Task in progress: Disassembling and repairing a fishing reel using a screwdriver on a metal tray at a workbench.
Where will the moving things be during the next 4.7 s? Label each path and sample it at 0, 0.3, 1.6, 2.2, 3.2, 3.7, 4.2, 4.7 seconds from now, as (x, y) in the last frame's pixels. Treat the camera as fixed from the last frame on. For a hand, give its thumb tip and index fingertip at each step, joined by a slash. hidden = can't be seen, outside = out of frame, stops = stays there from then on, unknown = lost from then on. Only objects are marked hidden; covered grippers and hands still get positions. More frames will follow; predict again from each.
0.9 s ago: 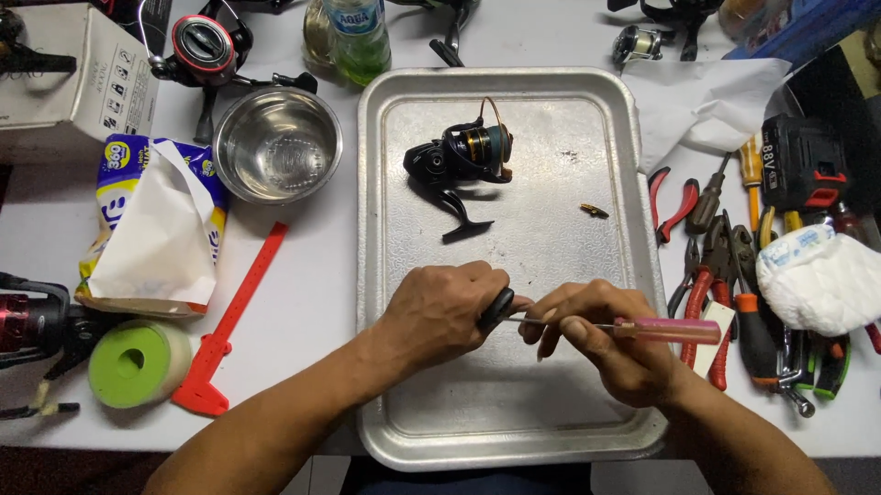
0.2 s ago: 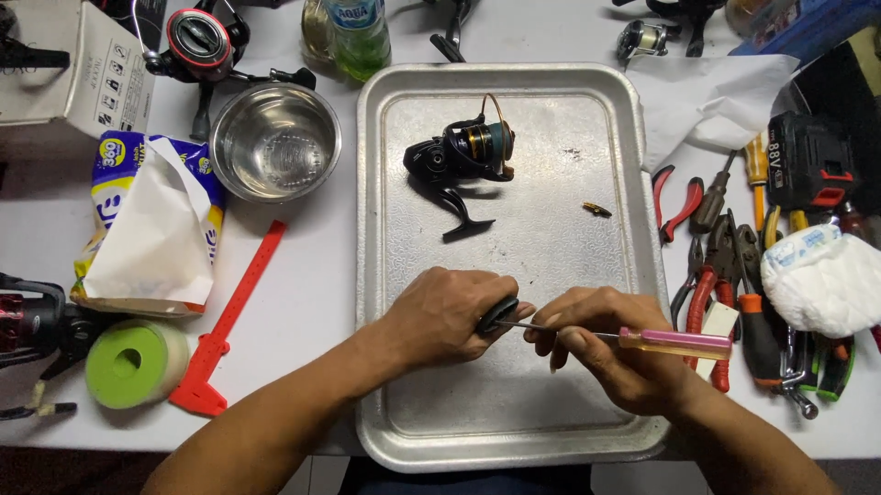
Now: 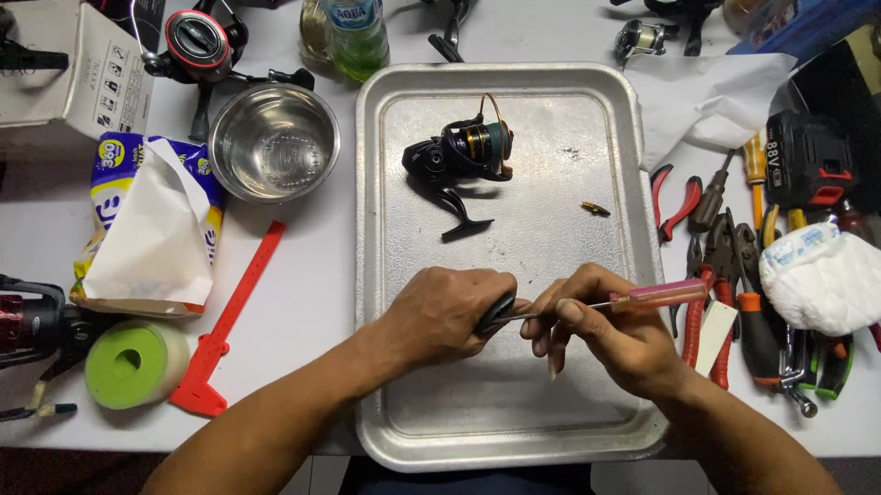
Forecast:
pink-handled screwdriver: (614, 302) (627, 300) (626, 336) (626, 346) (640, 345) (634, 341) (605, 361) (601, 358)
black reel handle knob: (494, 313) (495, 312) (490, 313) (490, 310) (484, 296) (489, 303) (491, 310) (490, 313)
left hand: (502, 310)/(491, 309) (524, 308)/(497, 312) (513, 306)/(480, 303) (513, 295)/(478, 299) (508, 283)/(475, 290) (518, 305)/(486, 311) (497, 303)/(476, 308) (487, 311)/(469, 319)
right hand: (567, 311)/(554, 320) (589, 309)/(569, 317) (571, 331)/(556, 332) (570, 336)/(556, 332) (585, 332)/(570, 329) (581, 323)/(565, 316) (552, 338)/(542, 337) (550, 336)/(544, 334)

